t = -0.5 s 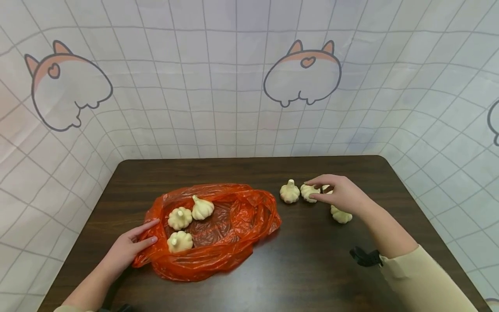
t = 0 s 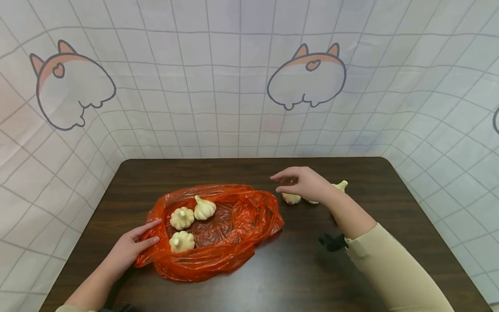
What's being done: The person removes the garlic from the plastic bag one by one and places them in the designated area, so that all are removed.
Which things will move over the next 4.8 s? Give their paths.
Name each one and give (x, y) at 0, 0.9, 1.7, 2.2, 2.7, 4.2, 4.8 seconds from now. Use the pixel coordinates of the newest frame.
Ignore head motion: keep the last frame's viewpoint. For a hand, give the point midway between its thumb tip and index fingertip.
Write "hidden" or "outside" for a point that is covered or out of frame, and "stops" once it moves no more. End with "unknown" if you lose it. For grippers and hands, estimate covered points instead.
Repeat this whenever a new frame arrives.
white garlic bulb: (204, 209) (204, 209) (204, 209) (206, 218) (212, 212) (317, 205) (323, 214)
right hand: (272, 185) (212, 196) (198, 203) (203, 208) (210, 202) (318, 194) (323, 204)

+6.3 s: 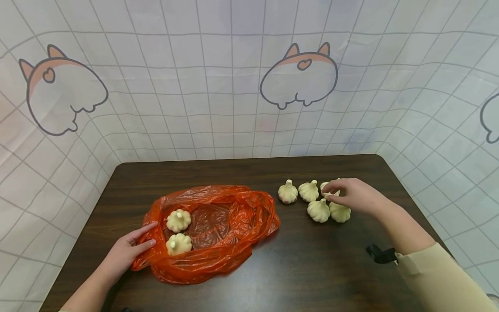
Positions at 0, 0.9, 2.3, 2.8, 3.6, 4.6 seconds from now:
white garlic bulb: (179, 244) (179, 244) (179, 244) (179, 244) (193, 233) (253, 202)
right hand: (320, 194) (264, 194) (174, 242) (175, 244) (191, 225) (254, 194)

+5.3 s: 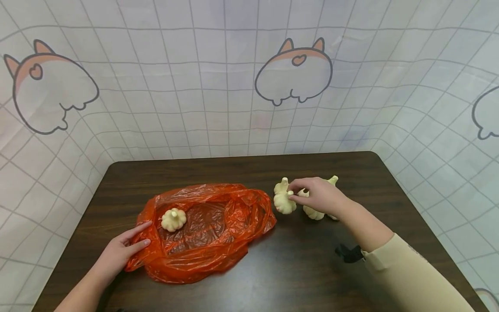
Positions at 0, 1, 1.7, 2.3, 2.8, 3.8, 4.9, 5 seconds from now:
white garlic bulb: (285, 202) (290, 209) stops
right hand: (286, 195) (291, 202) (292, 199) (284, 195) (260, 192) (200, 206) (174, 212) (175, 212)

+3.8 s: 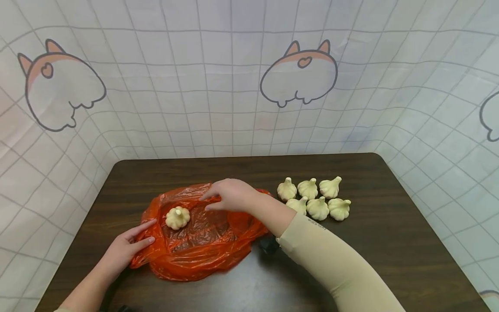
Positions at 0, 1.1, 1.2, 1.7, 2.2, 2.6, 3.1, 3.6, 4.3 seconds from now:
white garlic bulb: (178, 218) (177, 219) (176, 219) (180, 221) (186, 219) (191, 215) (209, 211) (240, 212) (297, 225)
right hand: (204, 204) (178, 211) (179, 210) (186, 208) (190, 206) (195, 203) (213, 200) (245, 202) (302, 215)

